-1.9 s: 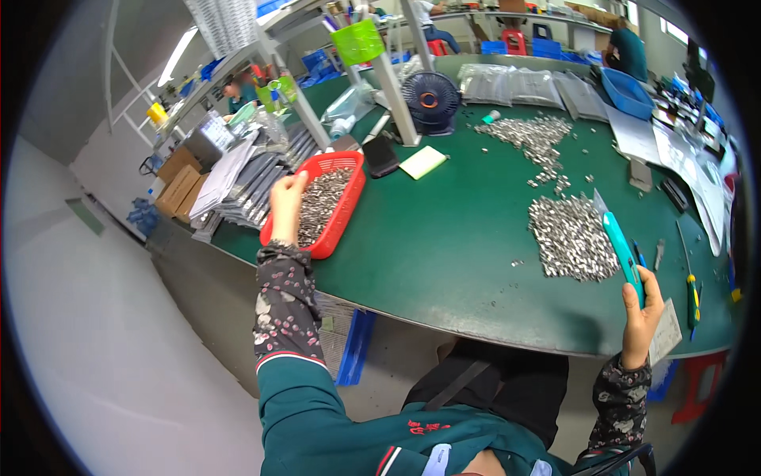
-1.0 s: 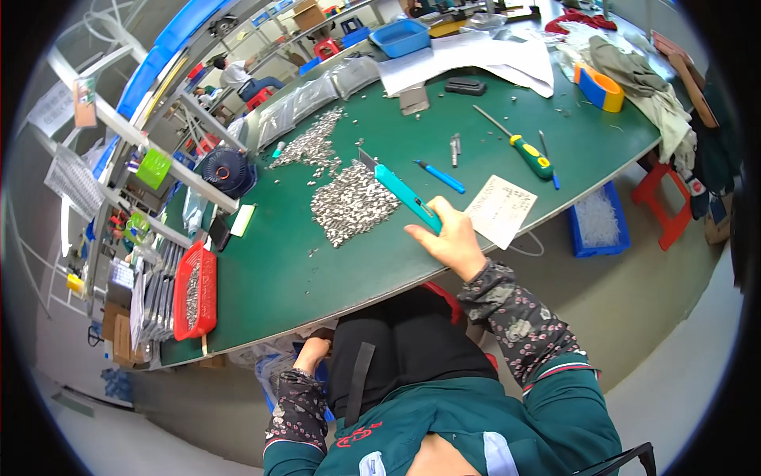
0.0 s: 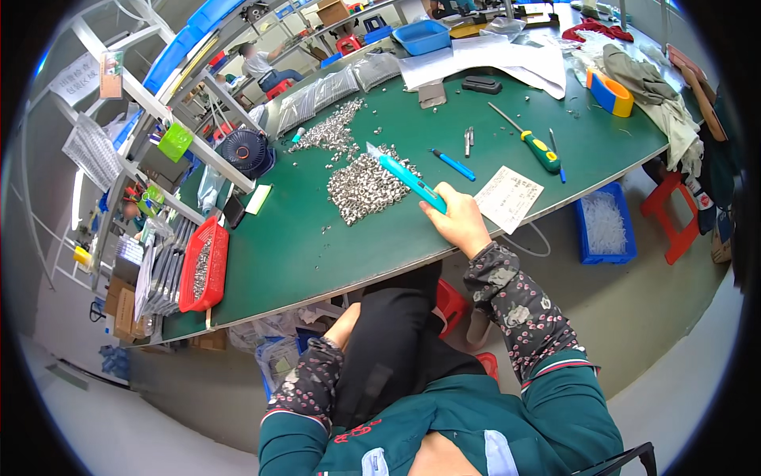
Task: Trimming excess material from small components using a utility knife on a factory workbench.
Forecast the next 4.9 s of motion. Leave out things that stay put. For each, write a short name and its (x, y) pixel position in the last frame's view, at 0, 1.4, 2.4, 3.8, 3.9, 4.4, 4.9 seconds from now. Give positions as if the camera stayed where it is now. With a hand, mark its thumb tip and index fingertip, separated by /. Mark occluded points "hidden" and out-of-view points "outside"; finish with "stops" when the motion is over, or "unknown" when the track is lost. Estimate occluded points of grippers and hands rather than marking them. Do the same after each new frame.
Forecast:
teal utility knife: (408, 180) (392, 136) (406, 134) (329, 218) stops
left hand: (377, 314)/(381, 308) (268, 253)/(266, 249) (362, 236)/(361, 229) (288, 218)/(292, 214) (289, 218)/(293, 215) (292, 217)/(299, 219) (293, 218)/(301, 224)
right hand: (423, 205)/(438, 204) (389, 150)/(384, 157) (388, 158)/(397, 168) (344, 223)/(348, 213) (344, 224)/(348, 213) (347, 224)/(347, 209) (349, 223)/(344, 205)

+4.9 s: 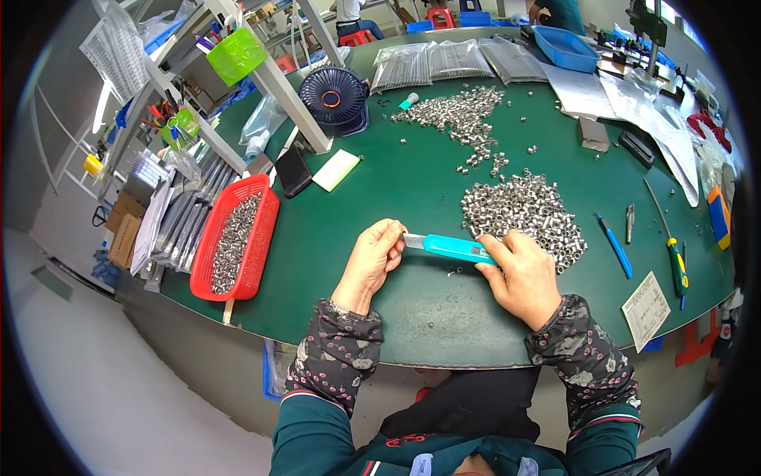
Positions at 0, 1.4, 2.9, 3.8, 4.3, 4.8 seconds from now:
left hand: (395, 222)/(403, 234) (395, 225)/(400, 221) (389, 220)/(400, 218) (397, 221)/(406, 227) (399, 221)/(408, 230) (389, 219)/(404, 222)

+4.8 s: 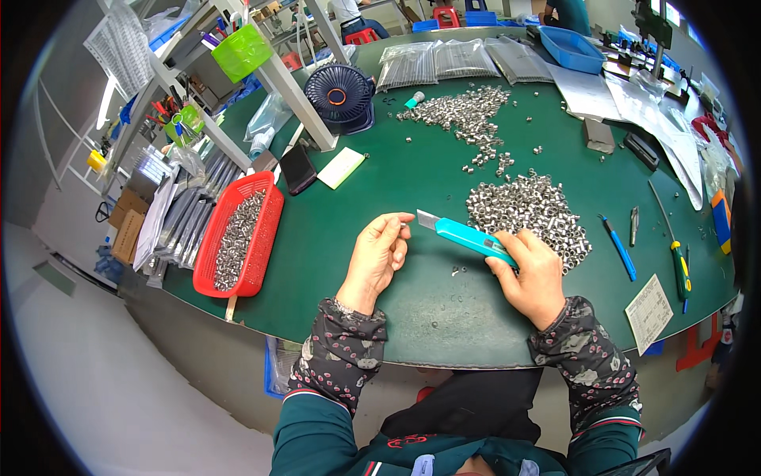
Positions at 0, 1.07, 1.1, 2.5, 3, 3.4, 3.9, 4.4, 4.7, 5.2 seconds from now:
teal utility knife: (468, 238) (496, 201) (498, 199) (474, 236) (471, 239) (474, 231) (475, 234) (471, 235) (476, 230) (474, 236)
left hand: (394, 217)/(409, 221) (395, 220)/(401, 221) (396, 221)/(400, 221) (404, 206)/(414, 207) (408, 208)/(419, 216) (409, 207)/(421, 220) (411, 207)/(422, 207) (413, 210)/(423, 216) (407, 207)/(419, 205) (407, 208)/(418, 209)
right hand: (492, 262)/(501, 239) (511, 236)/(518, 216) (515, 230)/(523, 211) (497, 256)/(502, 238) (496, 259)/(499, 240) (497, 256)/(504, 234) (498, 255)/(505, 236) (498, 255)/(504, 235) (499, 253)/(506, 232) (497, 259)/(503, 238)

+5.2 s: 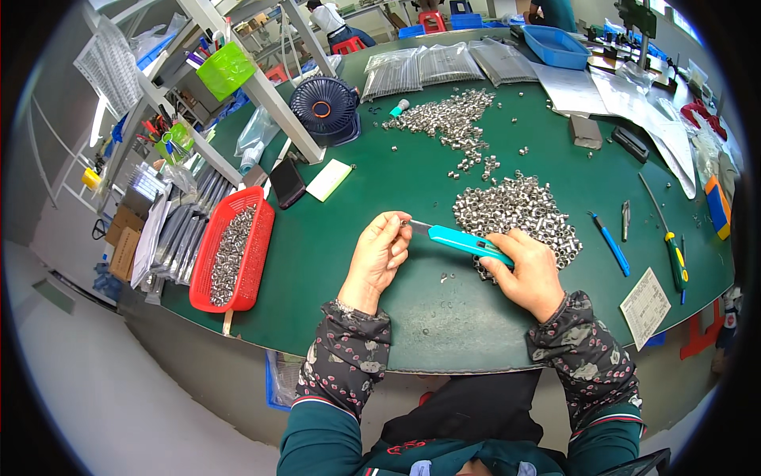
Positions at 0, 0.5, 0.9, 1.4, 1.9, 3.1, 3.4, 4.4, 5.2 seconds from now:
teal utility knife: (461, 242) (459, 244) (483, 204) (486, 208) (481, 207) (474, 224) (467, 236) (470, 228) (463, 238)
small metal ring: hidden hidden hidden hidden (444, 226) (409, 216) stops
left hand: (394, 217)/(405, 218) (398, 218)/(413, 221) (390, 214)/(403, 223) (452, 239)/(454, 230) (444, 231)/(440, 221) (403, 217)/(411, 212) (400, 215)/(407, 209) (395, 213)/(405, 220) (398, 217)/(403, 210)
right hand: (486, 263)/(491, 242) (484, 265)/(489, 246) (504, 237)/(513, 216) (504, 235)/(512, 216) (500, 236)/(506, 216) (494, 248)/(500, 229) (487, 257)/(494, 238) (492, 252)/(498, 231) (486, 260)/(492, 238)

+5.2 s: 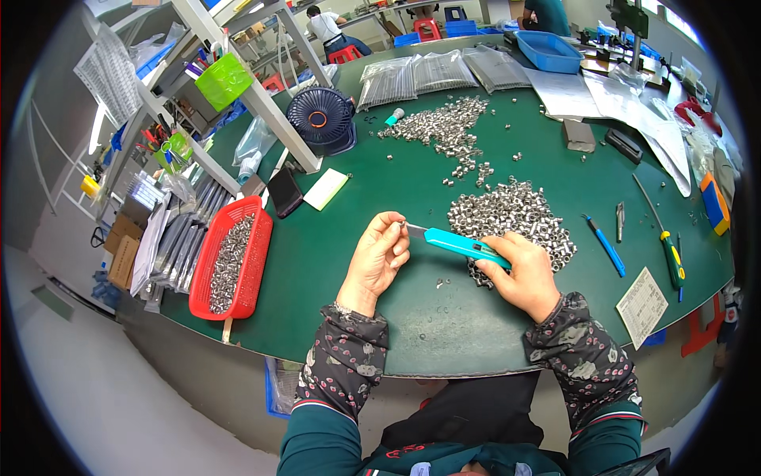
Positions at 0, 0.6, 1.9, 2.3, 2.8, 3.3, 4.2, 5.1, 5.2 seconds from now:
teal utility knife: (458, 244) (458, 247) (463, 235) (461, 239) (467, 220) (482, 208) (464, 234) (456, 254) (456, 253)
left hand: (394, 224)/(399, 218) (399, 224)/(408, 226) (394, 224)/(401, 220) (398, 223)/(401, 217) (393, 224)/(398, 220) (438, 218)/(436, 207) (391, 226)/(399, 224) (395, 225)/(403, 240) (396, 225)/(403, 243)
right hand: (482, 265)/(486, 244) (482, 267)/(487, 246) (485, 259)/(493, 237) (485, 262)/(492, 239) (492, 249)/(497, 227) (501, 239)/(509, 219) (487, 256)/(493, 236) (482, 271)/(485, 249) (483, 270)/(486, 247)

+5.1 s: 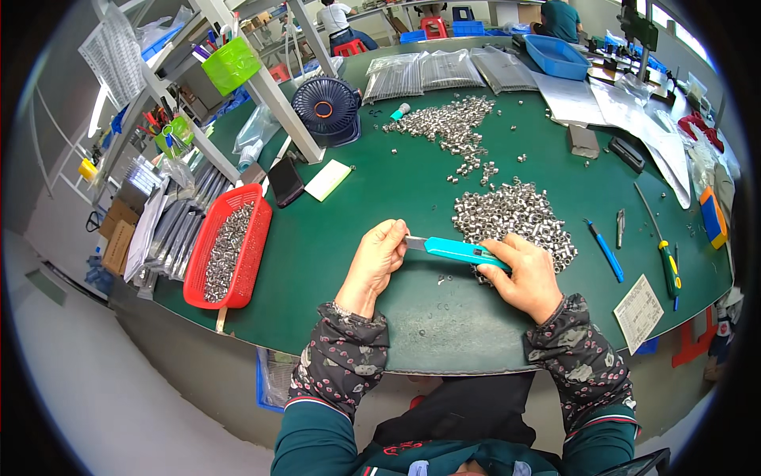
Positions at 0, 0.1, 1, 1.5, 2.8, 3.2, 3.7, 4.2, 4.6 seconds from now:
teal utility knife: (458, 251) (458, 250) (459, 247) (458, 246) (460, 244) (460, 248) (457, 250) (461, 230) (484, 192)
left hand: (398, 219)/(405, 235) (399, 219)/(404, 238) (389, 220)/(400, 224) (394, 223)/(404, 223) (395, 221)/(406, 219) (397, 223)/(403, 226) (395, 219)/(404, 232) (391, 216)/(400, 239) (416, 218)/(421, 222)
right hand: (483, 269)/(487, 248) (484, 269)/(488, 246) (484, 267)/(489, 245) (484, 267)/(488, 245) (485, 265)/(490, 243) (483, 268)/(486, 247) (484, 269)/(486, 245) (492, 256)/(498, 231) (502, 221)/(514, 201)

